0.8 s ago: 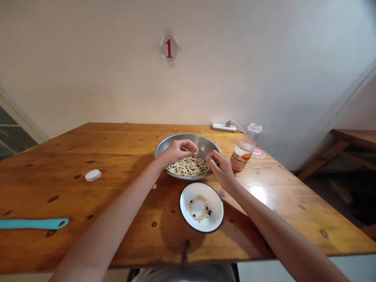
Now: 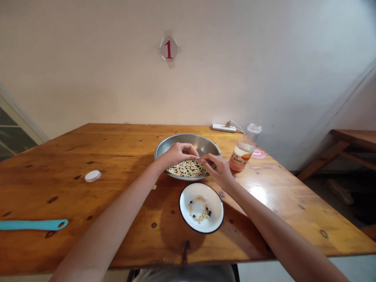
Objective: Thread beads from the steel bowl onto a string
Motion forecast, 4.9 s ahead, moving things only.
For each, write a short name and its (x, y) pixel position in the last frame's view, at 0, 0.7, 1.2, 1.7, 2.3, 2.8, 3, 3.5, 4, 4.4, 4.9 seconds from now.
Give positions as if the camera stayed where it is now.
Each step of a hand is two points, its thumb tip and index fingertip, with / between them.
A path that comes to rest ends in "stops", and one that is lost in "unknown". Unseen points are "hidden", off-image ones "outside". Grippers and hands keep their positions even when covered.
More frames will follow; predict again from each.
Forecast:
left hand: (201, 160)/(197, 158) (198, 153)/(190, 150) (191, 145)/(185, 143) (193, 147)/(187, 145) (200, 160)/(194, 157) (195, 166)/(195, 160) (185, 175)/(186, 168) (182, 175)/(184, 174) (183, 175)/(183, 175) (186, 166)/(187, 167) (193, 162)/(191, 161)
right hand: (202, 161)/(200, 164) (206, 157)/(206, 158) (194, 202)/(192, 204) (189, 208)/(188, 208) (201, 161)/(198, 160) (203, 158)/(202, 160) (202, 159)/(201, 162) (201, 161)/(199, 164) stops

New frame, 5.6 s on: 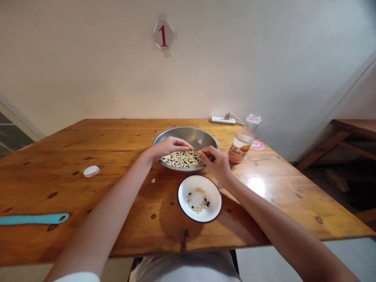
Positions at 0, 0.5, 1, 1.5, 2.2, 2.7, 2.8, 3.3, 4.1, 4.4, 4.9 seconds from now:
thin clear string: (196, 151) (196, 152) (196, 152) (196, 151) (196, 152) (196, 153) (196, 153) (196, 153) (195, 156) (195, 159) (196, 160)
left hand: (190, 151)/(192, 150) (191, 152)/(193, 152) (191, 151)/(193, 152) (190, 151)/(194, 153) (191, 151)/(194, 152) (191, 152)/(195, 153) (192, 153)/(196, 154) (191, 153)/(194, 152) (191, 162)/(194, 159) (192, 164)/(194, 162) (195, 162)/(188, 168)

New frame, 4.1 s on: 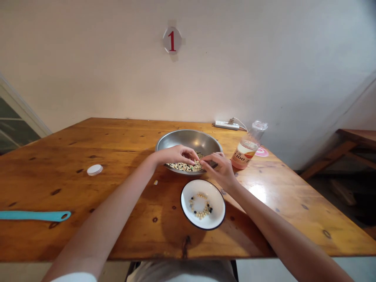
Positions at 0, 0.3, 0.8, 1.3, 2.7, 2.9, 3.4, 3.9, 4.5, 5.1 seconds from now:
left hand: (195, 165)/(198, 163) (196, 168)/(197, 165) (199, 165)/(192, 172) (197, 170)/(191, 175) (189, 167)/(185, 173) (178, 155)/(173, 160) (180, 145)/(174, 151) (188, 166)/(184, 171) (195, 160)/(190, 166) (189, 171)/(187, 165)
right hand: (200, 161)/(200, 164) (200, 163)/(200, 166) (201, 162)/(202, 166) (199, 166)/(199, 166) (201, 166)/(203, 167) (202, 170)/(202, 171) (189, 203)/(196, 202) (191, 178)/(190, 171) (199, 163)/(198, 165) (198, 165)/(197, 167)

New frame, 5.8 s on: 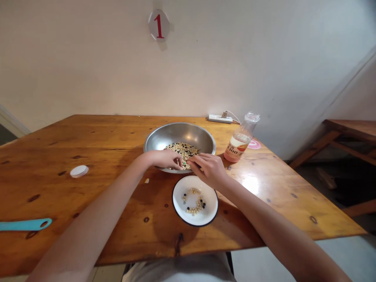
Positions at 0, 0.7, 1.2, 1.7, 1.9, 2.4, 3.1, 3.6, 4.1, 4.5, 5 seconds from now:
left hand: (181, 170)/(180, 168) (180, 169)/(182, 170) (185, 166)/(183, 169) (186, 168)/(180, 169) (187, 167)/(179, 168) (185, 162)/(184, 160) (184, 160)/(183, 155) (184, 157)/(185, 155) stops
right hand: (189, 162)/(189, 164) (188, 163)/(188, 165) (189, 162)/(189, 165) (189, 162)/(188, 164) (189, 162)/(189, 164) (196, 157)/(197, 164) (197, 162)/(199, 168) stops

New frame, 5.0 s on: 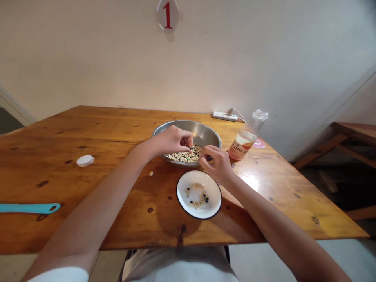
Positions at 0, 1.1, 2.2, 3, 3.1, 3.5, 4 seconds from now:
right hand: (202, 158)/(205, 163) (202, 157)/(206, 163) (201, 156)/(204, 162) (200, 152)/(203, 159) (200, 152)/(202, 159) (196, 153)/(196, 150) (196, 154)/(196, 151)

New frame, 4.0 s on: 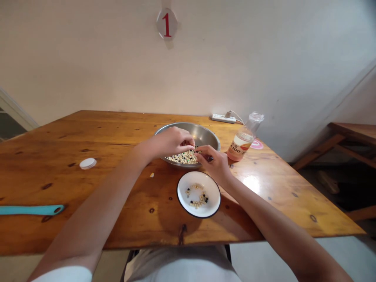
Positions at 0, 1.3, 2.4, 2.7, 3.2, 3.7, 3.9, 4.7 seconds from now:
thin clear string: (196, 149) hidden (202, 145) (203, 147) (203, 149) stops
left hand: (192, 148)/(192, 150) (180, 134)/(178, 135) (198, 146)/(197, 144) (199, 149)/(196, 146) (199, 150)/(198, 147) (200, 150)/(199, 148) (200, 150)/(199, 148) (200, 152)/(199, 151)
right hand: (195, 155)/(195, 152) (191, 173)/(201, 176) (206, 149)/(206, 159) (207, 150)/(207, 161) (206, 150)/(208, 162) (207, 150)/(209, 162) (207, 150)/(209, 162) (204, 152)/(207, 163)

